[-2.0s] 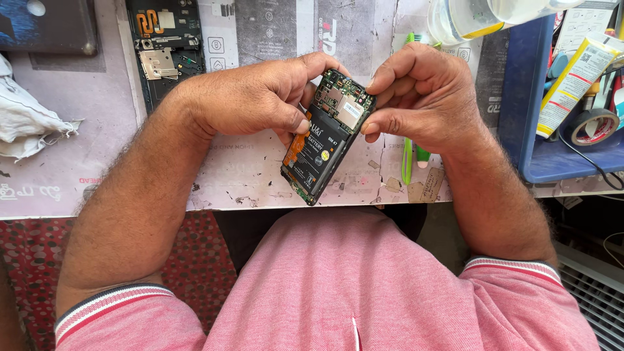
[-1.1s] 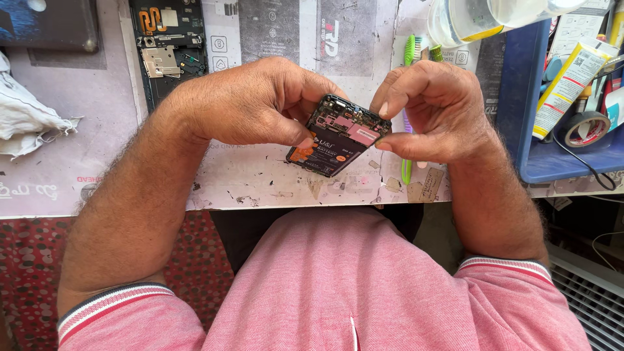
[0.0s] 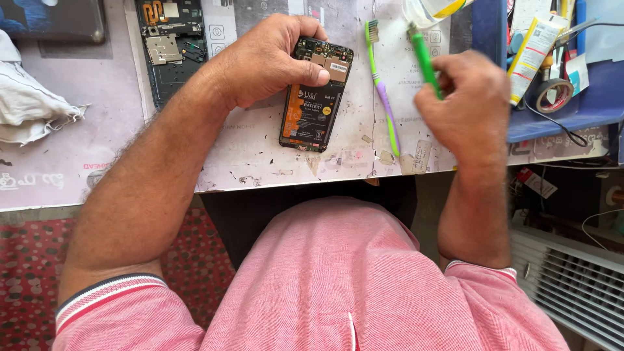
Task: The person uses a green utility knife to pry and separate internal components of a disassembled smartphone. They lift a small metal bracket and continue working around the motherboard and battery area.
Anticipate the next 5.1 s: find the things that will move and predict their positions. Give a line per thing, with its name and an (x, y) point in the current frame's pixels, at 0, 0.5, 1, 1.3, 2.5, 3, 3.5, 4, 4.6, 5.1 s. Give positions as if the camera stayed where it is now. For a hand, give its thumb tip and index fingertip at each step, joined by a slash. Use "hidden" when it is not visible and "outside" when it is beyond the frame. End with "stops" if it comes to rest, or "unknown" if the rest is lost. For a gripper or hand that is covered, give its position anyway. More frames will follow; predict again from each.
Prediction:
green utility knife: (427, 68) (423, 68) (418, 95) (486, 46) (400, 116) (393, 119) (398, 114) (394, 115) (397, 108) (396, 117)
left hand: (327, 80)/(332, 59) (321, 95)/(332, 58) (327, 79)/(331, 57) (333, 72)/(329, 61) (331, 63)/(329, 55) (330, 59)/(328, 57) (332, 50)/(329, 47) (331, 59)/(324, 40) (332, 66)/(328, 45) (331, 60)/(324, 40)
right hand: (427, 82)/(431, 57) (411, 75)/(425, 64) (398, 102)/(429, 43) (442, 103)/(447, 72) (368, 97)/(375, 83) (363, 98)/(371, 84) (365, 95)/(375, 81) (362, 96)/(373, 81) (366, 92)/(372, 78) (365, 98)/(378, 81)

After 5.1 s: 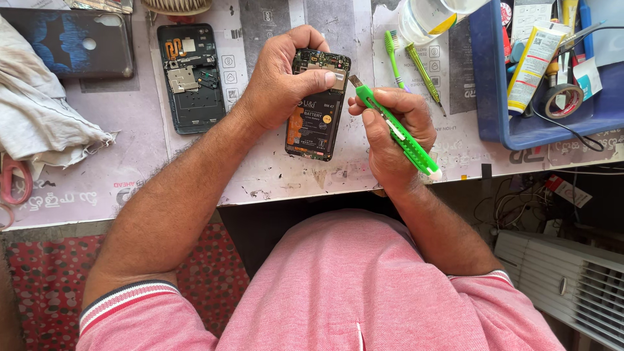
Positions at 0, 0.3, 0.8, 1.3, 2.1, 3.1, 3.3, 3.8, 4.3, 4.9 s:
green utility knife: (397, 130) (395, 128) (391, 130) (400, 119) (396, 125) (404, 109) (405, 120) (389, 147) (375, 153) (386, 148)
left hand: (333, 80)/(326, 62) (333, 78)/(325, 62) (334, 78)/(326, 64) (333, 79)/(323, 62) (332, 76)/(321, 60) (328, 76)/(323, 59) (329, 76)/(329, 60) (333, 74)/(336, 63) (335, 72)/(338, 65) (336, 67)/(338, 69)
right hand: (368, 113)/(378, 97) (365, 111)/(376, 94) (362, 108)/(370, 97) (371, 106)/(379, 91) (367, 106)/(377, 93) (380, 99)/(381, 85) (378, 108)/(385, 92) (359, 124)/(364, 117) (354, 129)/(350, 123) (360, 119)/(365, 117)

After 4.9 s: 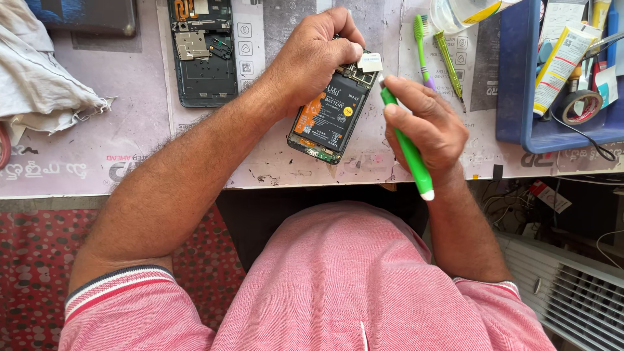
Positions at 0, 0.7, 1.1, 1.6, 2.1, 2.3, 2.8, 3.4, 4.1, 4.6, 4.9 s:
opened smartphone with battery: (334, 102) (330, 103) (330, 103) (340, 93) (341, 90) (342, 95) (346, 94) (348, 95) (349, 95) (343, 107) (344, 109)
green utility knife: (407, 140) (410, 77) (433, 74) (457, 91) (422, 107) (420, 106) (420, 105) (420, 101) (521, 92) (462, 87) (448, 90)
small metal shield cover with label: (370, 62) (369, 71) (374, 68) (401, 72) (390, 102) (389, 101) (391, 102) (392, 102) (386, 107) stops
metal motherboard bracket: hidden hidden hidden (360, 62) (356, 59) (359, 65) (359, 63) (364, 65) (365, 64) (362, 77) (363, 82)
left hand: (358, 50)/(360, 52) (356, 57)/(356, 53) (357, 51)/(355, 53) (345, 53)/(352, 42) (340, 58)/(355, 43) (344, 60)/(357, 39) (324, 56)/(347, 34) (332, 53)/(351, 36) (338, 64)/(355, 37) (340, 75)/(354, 49) (336, 83)/(356, 52)
right hand: (380, 108)/(388, 106) (367, 93)/(385, 65) (373, 82)/(401, 55) (396, 83)/(427, 60) (386, 112)/(407, 85) (386, 112)/(407, 85) (387, 112)/(408, 86) (388, 112)/(408, 84) (476, 86)/(459, 79) (425, 75)/(432, 66) (418, 85)/(416, 73)

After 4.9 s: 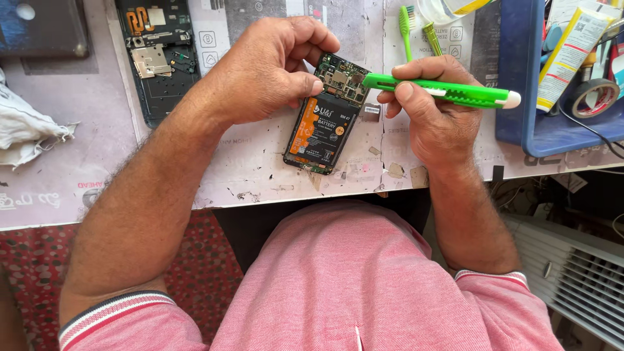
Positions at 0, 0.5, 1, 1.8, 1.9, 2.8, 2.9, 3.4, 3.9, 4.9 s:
opened smartphone with battery: (328, 114) (328, 112) (328, 111) (330, 112) (329, 112) (328, 113) (328, 113) (330, 113) (329, 111) (341, 114)
green utility knife: (440, 91) (433, 89) (435, 84) (433, 69) (433, 69) (432, 65) (432, 64) (455, 79) (423, 121) (441, 90)
left hand: (316, 87)/(337, 51) (315, 85)/(338, 50) (318, 82)/(341, 45) (321, 81)/(340, 44) (320, 80)/(340, 42) (321, 81)/(340, 45) (321, 82)/(341, 44) (319, 83)/(341, 46) (317, 67)/(338, 45) (329, 95)/(349, 53)
right hand: (405, 85)/(404, 72) (398, 86)/(399, 72) (401, 80)/(399, 67) (412, 64)/(401, 58) (412, 64)/(399, 58) (419, 57)/(401, 58) (423, 57)/(400, 59) (427, 73)/(424, 62) (386, 108)/(398, 96) (381, 100)/(410, 65)

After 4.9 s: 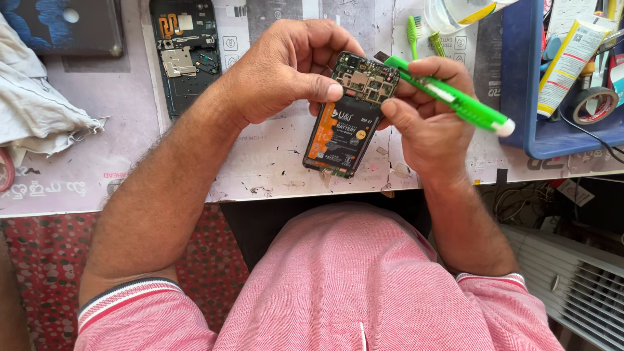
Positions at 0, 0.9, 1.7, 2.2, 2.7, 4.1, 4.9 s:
opened smartphone with battery: (351, 115) (339, 129) (343, 115) (345, 111) (347, 105) stops
green utility knife: (446, 94) (463, 129) (419, 129) (417, 124) (412, 122) (425, 98) (426, 88)
metal motherboard bracket: (368, 83) (357, 90) (352, 77) (353, 76) (354, 70) stops
left hand: (341, 96)/(360, 58) (338, 106)/(361, 70) (341, 103)/(351, 58) (342, 104)/(352, 55) (343, 102)/(352, 51) (342, 95)/(350, 42) (345, 97)/(353, 43)
right hand: (389, 103)/(417, 70) (452, 128)/(458, 103) (391, 116)/(406, 104) (392, 110)/(404, 100) (386, 110)/(398, 97) (411, 89)/(409, 79) (419, 83)/(415, 73)

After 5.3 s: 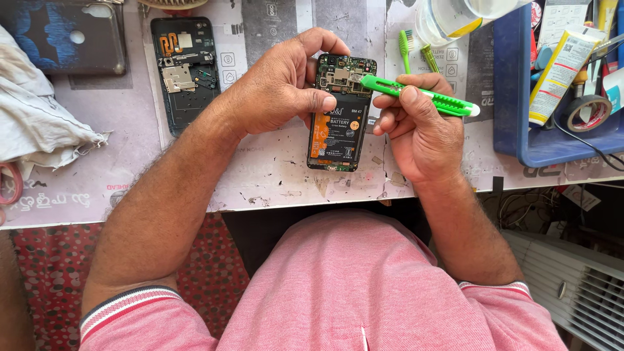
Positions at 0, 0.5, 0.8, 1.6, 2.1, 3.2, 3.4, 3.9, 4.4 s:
green utility knife: (418, 96) (415, 95) (414, 93) (407, 94) (407, 89) (378, 74) (377, 75) (382, 72) (376, 73)
left hand: (337, 104)/(348, 55) (338, 105)/(349, 58) (335, 102)/(353, 57) (336, 86)/(338, 63) (335, 85)/(336, 68) (309, 76)/(337, 65) (305, 73)/(339, 63) (322, 79)/(337, 54) (320, 82)/(335, 57)
right hand: (414, 91)/(408, 82) (413, 89)/(404, 83) (407, 90)/(404, 81) (396, 93)/(394, 79) (375, 86)/(387, 65) (339, 85)/(368, 57) stops

